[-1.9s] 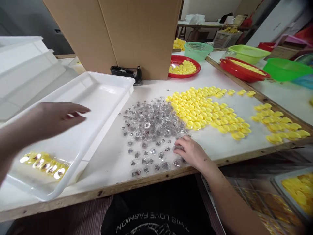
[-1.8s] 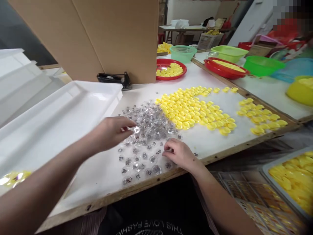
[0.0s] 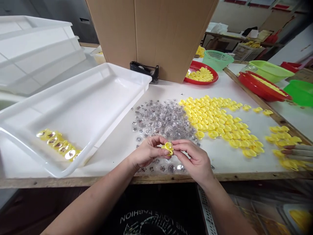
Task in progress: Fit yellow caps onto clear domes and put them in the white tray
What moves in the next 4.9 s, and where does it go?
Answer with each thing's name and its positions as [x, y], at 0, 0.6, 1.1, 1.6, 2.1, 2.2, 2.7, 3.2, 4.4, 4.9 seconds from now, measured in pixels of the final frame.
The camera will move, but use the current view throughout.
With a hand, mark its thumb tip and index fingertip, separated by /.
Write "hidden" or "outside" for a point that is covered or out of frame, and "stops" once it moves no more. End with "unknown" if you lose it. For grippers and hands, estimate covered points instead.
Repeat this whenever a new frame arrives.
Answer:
yellow plastic cap: [168, 148] [169, 154] [169, 157] [167, 150] [167, 149] [167, 150] [168, 151] [167, 146] [35, 116] hidden
clear printed dome: [171, 147] [170, 153] [170, 157] [169, 149] [168, 149] [169, 149] [169, 151] [168, 146] [35, 116] hidden
left hand: [170, 153]/[168, 144] [171, 159]/[170, 151] [170, 161]/[170, 150] [166, 144]/[167, 144] [167, 143]/[171, 146] [167, 144]/[170, 146] [169, 145]/[169, 149] [171, 148]/[171, 146] [42, 118]/[45, 114] unknown
right hand: [177, 151]/[172, 149] [177, 155]/[164, 147] [177, 158]/[167, 158] [174, 153]/[168, 146] [173, 151]/[167, 143] [172, 153]/[167, 143] [172, 153]/[168, 145] [170, 150]/[168, 146] unknown

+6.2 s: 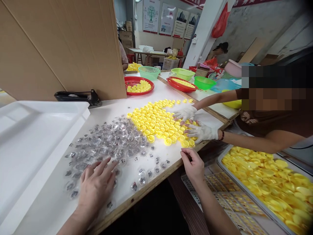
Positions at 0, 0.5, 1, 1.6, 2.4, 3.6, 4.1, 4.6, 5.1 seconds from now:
yellow plastic cap: hidden hidden hidden hidden hidden hidden [125, 169] [109, 179] [113, 175]
left hand: [113, 171]/[117, 162] [162, 168]/[169, 163] [136, 171]/[144, 159] [164, 149]/[167, 143] [166, 144]/[166, 145] [150, 160]/[151, 157] [124, 172]/[126, 165] [114, 181]/[113, 173] [120, 179]/[117, 170]
right hand: [182, 152]/[182, 151] [195, 139]/[193, 138] [192, 119]/[192, 114] [184, 121]/[185, 115] [180, 119]/[180, 115] [165, 129]/[167, 125] [163, 129]/[166, 127] [143, 157]/[139, 160] [131, 164]/[133, 163]

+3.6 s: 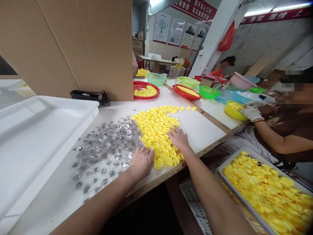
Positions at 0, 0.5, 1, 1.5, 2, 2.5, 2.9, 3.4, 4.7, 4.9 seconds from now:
yellow plastic cap: hidden [127, 166] [112, 173] [117, 169] [118, 178] [117, 178] [115, 179] [117, 176] [115, 177] [114, 179]
clear printed dome: hidden hidden hidden [133, 162] [120, 176] [118, 177] [117, 178] [118, 175] [116, 177] [115, 179]
left hand: [152, 161]/[152, 158] [127, 169]/[129, 162] [116, 176]/[116, 169] [123, 174]/[120, 166] [119, 185]/[124, 173] [119, 185]/[121, 174] [115, 181]/[121, 171] [116, 178]/[120, 166] [113, 183]/[123, 172] [113, 185]/[122, 174]
right hand: [167, 133]/[169, 129] [166, 133]/[168, 132] [145, 157]/[141, 160] [134, 162]/[136, 161] [122, 175]/[119, 169] [119, 185]/[117, 176] [120, 181]/[115, 175] [120, 180]/[115, 171] [119, 181]/[111, 175] [120, 180]/[113, 176]

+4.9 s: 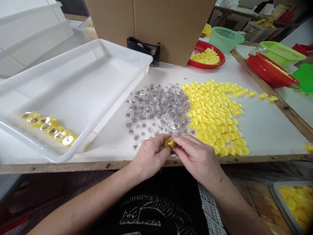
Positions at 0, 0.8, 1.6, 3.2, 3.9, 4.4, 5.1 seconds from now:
yellow plastic cap: [170, 142] [166, 142] [164, 136] [35, 103] hidden hidden [17, 114]
clear printed dome: [171, 142] [166, 142] [164, 137] [35, 103] hidden hidden [17, 114]
yellow plastic cap: hidden hidden hidden hidden hidden [200, 148] [158, 149]
left hand: [169, 148]/[176, 141] [173, 147]/[171, 137] [161, 139]/[160, 134] [16, 99]/[13, 95] unknown
right hand: [177, 146]/[170, 139] [174, 148]/[171, 140] [163, 141]/[164, 134] unknown

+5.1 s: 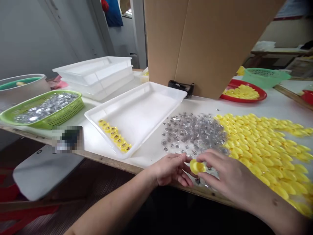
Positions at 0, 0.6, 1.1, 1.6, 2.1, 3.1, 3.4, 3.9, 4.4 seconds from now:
yellow plastic cap: [197, 167] [160, 141] [171, 143] [186, 146] [181, 140] [182, 142] [181, 143] [182, 145] [189, 149]
clear printed dome: hidden hidden [186, 156] [192, 148] [187, 139] [185, 142] [182, 144] [182, 146] [189, 150]
left hand: [188, 151]/[194, 164] [161, 141]/[164, 138] [168, 142]/[171, 140] [181, 148]/[183, 145] [180, 145]/[181, 141] [184, 150]/[184, 142] [184, 150]/[184, 143] [187, 152]/[183, 147] [189, 157]/[188, 154]
right hand: [202, 168]/[198, 163] [189, 157]/[179, 155] [187, 160]/[184, 161] [187, 155]/[188, 160] [184, 148]/[184, 143] [188, 152]/[184, 145] [186, 151]/[183, 148] [186, 155]/[186, 147] [188, 159]/[188, 156]

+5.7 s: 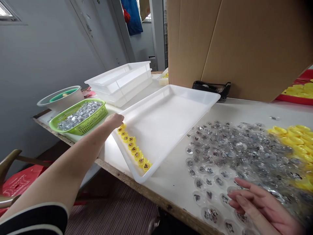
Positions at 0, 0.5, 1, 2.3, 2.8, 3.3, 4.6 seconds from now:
yellow plastic cap: [122, 125] [119, 126] [133, 137] stops
clear printed dome: [122, 125] [119, 126] [133, 137] stops
yellow plastic cap: hidden hidden hidden outside outside outside [244, 203]
left hand: [125, 123]/[123, 122] [124, 125]/[121, 125] [202, 172]/[203, 164] outside outside outside [247, 213]/[247, 193]

